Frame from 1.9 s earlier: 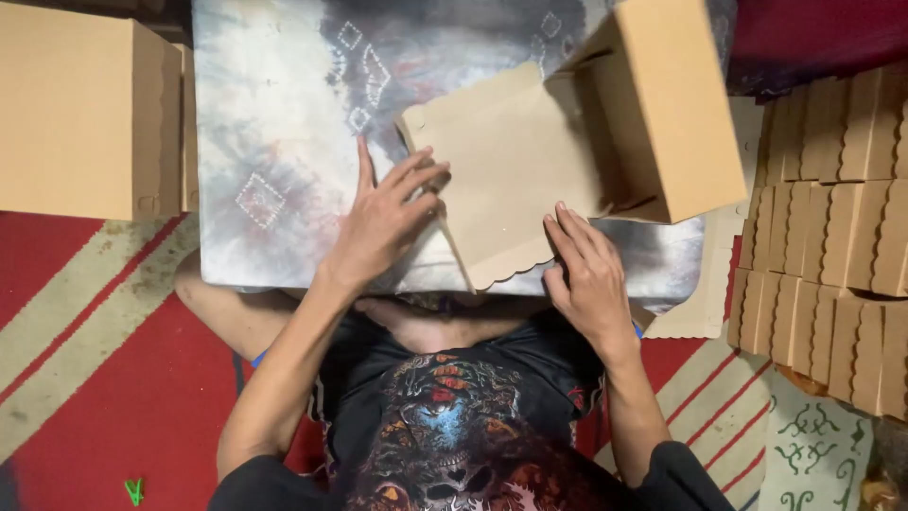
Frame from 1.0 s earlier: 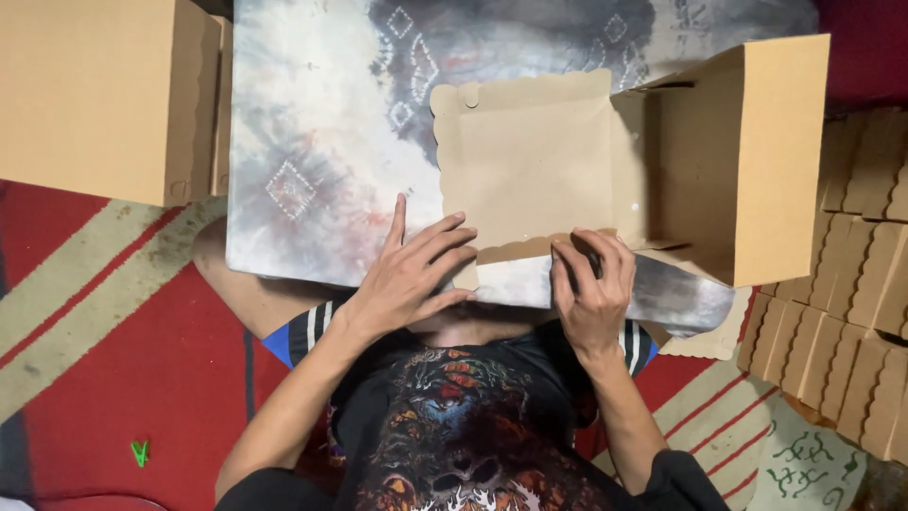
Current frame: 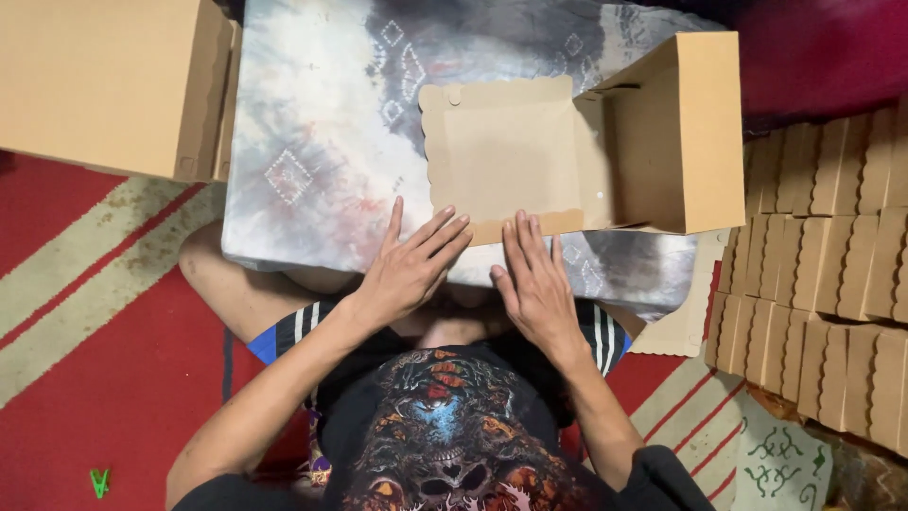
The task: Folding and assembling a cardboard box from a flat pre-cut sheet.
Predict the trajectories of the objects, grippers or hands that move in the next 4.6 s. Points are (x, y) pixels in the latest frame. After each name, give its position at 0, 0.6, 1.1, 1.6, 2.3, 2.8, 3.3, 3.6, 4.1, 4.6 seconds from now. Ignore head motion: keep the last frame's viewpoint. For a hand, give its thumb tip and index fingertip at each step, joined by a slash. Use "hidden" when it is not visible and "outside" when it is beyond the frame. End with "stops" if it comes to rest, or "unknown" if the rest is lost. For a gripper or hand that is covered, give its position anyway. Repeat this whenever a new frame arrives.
brown cardboard box with scalloped lid: (593, 149) (593, 147) (590, 147) (583, 144) (588, 144) (579, 144) (517, 109) (484, 130) (472, 132) (475, 133)
left hand: (450, 260)/(471, 231) (466, 273)/(477, 231) (462, 273)/(474, 231) (460, 275)/(472, 232) (459, 278)/(472, 234) (468, 281)/(479, 237) (492, 256)/(486, 216) (499, 276)/(491, 230) (467, 258)/(479, 217) (514, 268)/(515, 237)
right hand: (495, 265)/(506, 224) (520, 258)/(560, 221) (527, 257)/(559, 217) (520, 252)/(552, 215) (520, 261)/(547, 221) (521, 260)/(554, 220) (559, 201)/(570, 188) (512, 261)/(556, 210) (508, 270)/(521, 229) (538, 240)/(539, 230)

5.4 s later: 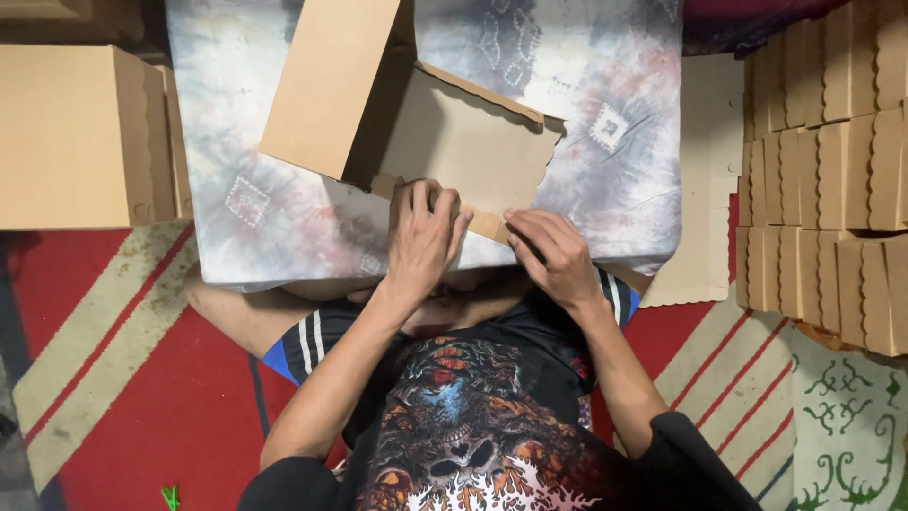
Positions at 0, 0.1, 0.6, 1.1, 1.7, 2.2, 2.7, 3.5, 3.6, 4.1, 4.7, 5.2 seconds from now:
brown cardboard box with scalloped lid: (397, 114) (397, 115) (394, 115) (398, 110) (444, 99) (443, 94) (448, 86) (448, 90) (448, 91) (441, 98) (407, 135) (395, 157)
left hand: (473, 212)/(452, 202) (477, 216)/(452, 204) (443, 238)/(426, 195) (436, 242)/(417, 193) (428, 208)/(418, 187) (471, 314)/(466, 248) (464, 271)/(458, 214) (430, 231)/(429, 190) (414, 202)/(423, 168) (437, 211)/(430, 207) (444, 243)/(448, 234) (444, 205)/(434, 207)
right hand: (507, 235)/(504, 217) (503, 231)/(492, 213) (503, 233)/(484, 217) (501, 236)/(480, 218) (473, 247)/(455, 218) (475, 245)/(454, 212) (479, 247)/(461, 213) (467, 253)/(461, 215) (458, 250)/(467, 214) (468, 239)/(478, 212) (501, 224)/(492, 215) (544, 201)/(540, 186)

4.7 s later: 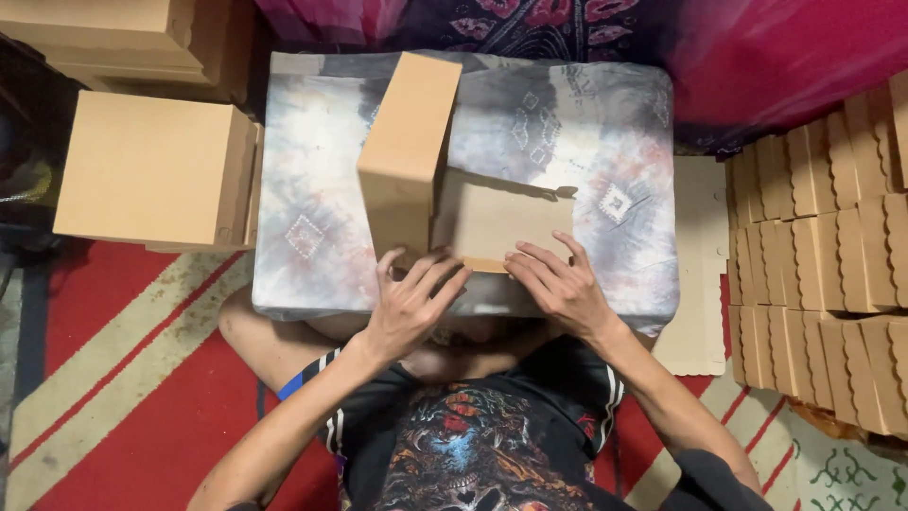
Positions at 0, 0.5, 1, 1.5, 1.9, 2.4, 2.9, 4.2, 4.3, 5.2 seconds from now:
brown cardboard box with scalloped lid: (443, 187) (437, 199) (423, 207) (415, 211) (413, 208) (390, 210) (363, 219) (385, 224) (376, 224) (360, 225)
left hand: (465, 278)/(470, 270) (474, 239)/(465, 240) (459, 262)/(453, 262) (484, 267)/(482, 263) (507, 272)/(510, 263) (403, 263)/(403, 260) (368, 283)/(374, 280) (399, 279)/(399, 282) (392, 279)/(393, 281) (376, 280)/(374, 281)
right hand: (514, 268)/(507, 259) (555, 244)/(551, 233) (524, 261)/(521, 252) (567, 272)/(565, 265) (570, 268)/(561, 268) (539, 259)/(536, 252) (475, 264)/(478, 258) (536, 271)/(533, 265) (517, 273)/(518, 261) (520, 274)/(513, 269)

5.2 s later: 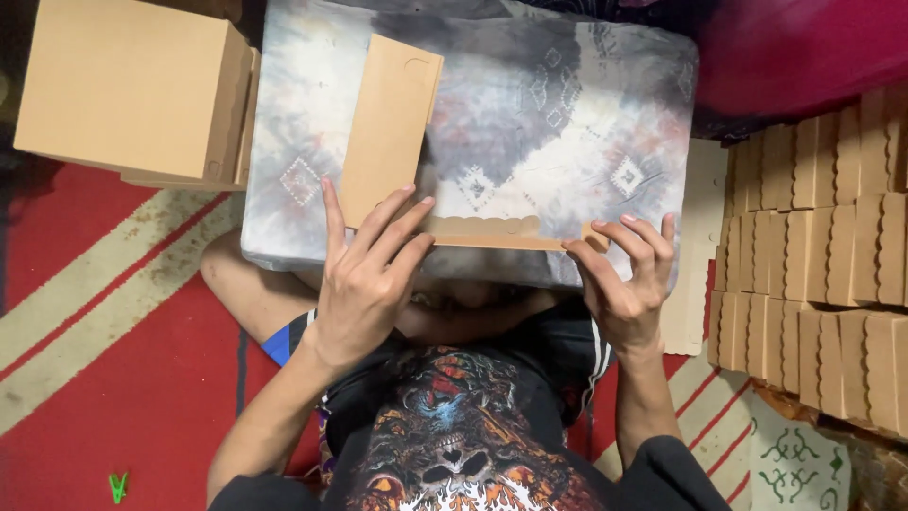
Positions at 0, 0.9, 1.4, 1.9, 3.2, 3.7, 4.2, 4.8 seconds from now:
brown cardboard box with scalloped lid: (414, 176) (449, 182) (423, 185) (417, 187) (470, 195) (410, 195) (448, 210) (429, 199)
left hand: (433, 237)/(430, 238) (467, 242)/(465, 238) (446, 245)/(443, 242) (430, 244)/(432, 244) (490, 257)/(496, 250) (416, 259)/(420, 256) (571, 267)/(573, 258) (454, 257)/(454, 252)
right hand: (572, 245)/(567, 240) (610, 240)/(605, 235) (463, 245)/(465, 240) (583, 249)/(579, 243) (509, 256)/(505, 248) (579, 253)/(570, 248) (606, 264)/(605, 256) (534, 260)/(528, 248)

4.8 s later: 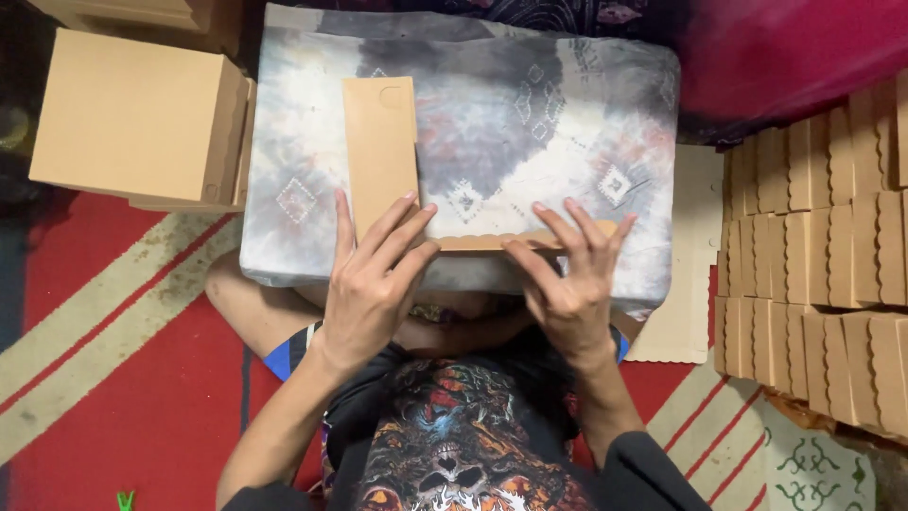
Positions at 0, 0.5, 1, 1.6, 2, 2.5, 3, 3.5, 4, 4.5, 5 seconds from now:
brown cardboard box with scalloped lid: (411, 196) (394, 200) (442, 203) (438, 198) (419, 204) (426, 192) (462, 210) (416, 205) (383, 208) (434, 204) (409, 208)
left hand: (436, 248)/(437, 244) (408, 252)/(410, 252) (581, 260)/(591, 251) (456, 259)/(456, 255) (443, 265)/(449, 257) (445, 248)/(450, 244) (552, 267)/(556, 259) (443, 255)/(447, 253) (396, 263)/(400, 262) (572, 264)/(580, 257) (436, 264)/(440, 259)
right hand: (516, 252)/(510, 241) (566, 243)/(559, 235) (593, 260)/(595, 252) (582, 261)/(583, 251) (458, 264)/(451, 251) (586, 261)/(583, 249) (613, 270)/(612, 258) (506, 262)/(502, 254) (557, 256)/(554, 250) (590, 262)/(592, 258) (568, 261)/(567, 253)

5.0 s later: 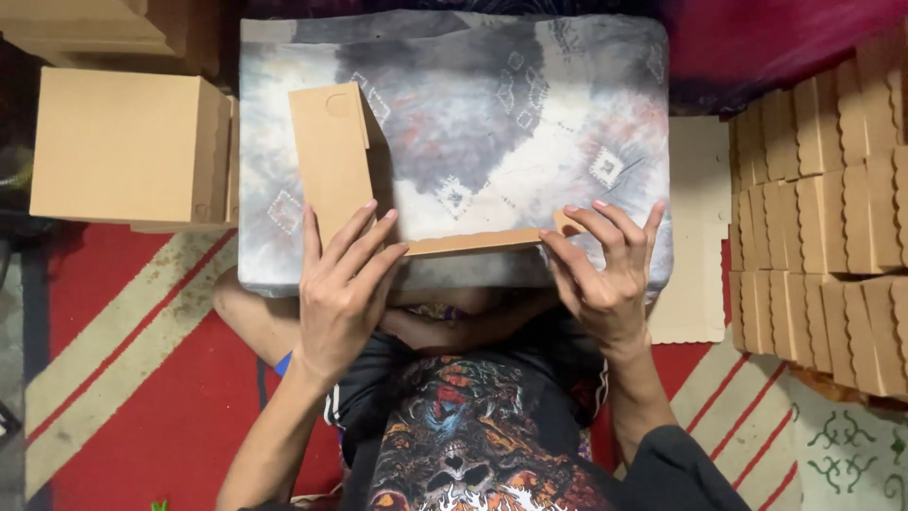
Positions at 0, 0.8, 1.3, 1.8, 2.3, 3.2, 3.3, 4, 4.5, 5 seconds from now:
brown cardboard box with scalloped lid: (372, 199) (346, 202) (387, 193) (385, 198) (341, 217) (377, 206) (377, 206) (343, 208) (342, 213) (372, 209)
left hand: (403, 252)/(406, 247) (371, 256)/(368, 252) (539, 247)/(545, 237) (409, 255)/(409, 252) (372, 265)/(370, 264) (535, 242)/(539, 239) (531, 245)/(532, 240) (371, 260)/(368, 258) (362, 267)/(360, 267) (529, 249)/(529, 245)
right hand: (543, 239)/(540, 231) (520, 241)/(515, 235) (551, 242)/(550, 235) (559, 235)/(555, 230) (390, 266)/(386, 262) (544, 243)/(545, 234) (544, 244)/(545, 237) (428, 253)/(431, 250) (508, 246)/(506, 238) (539, 249)/(542, 242)

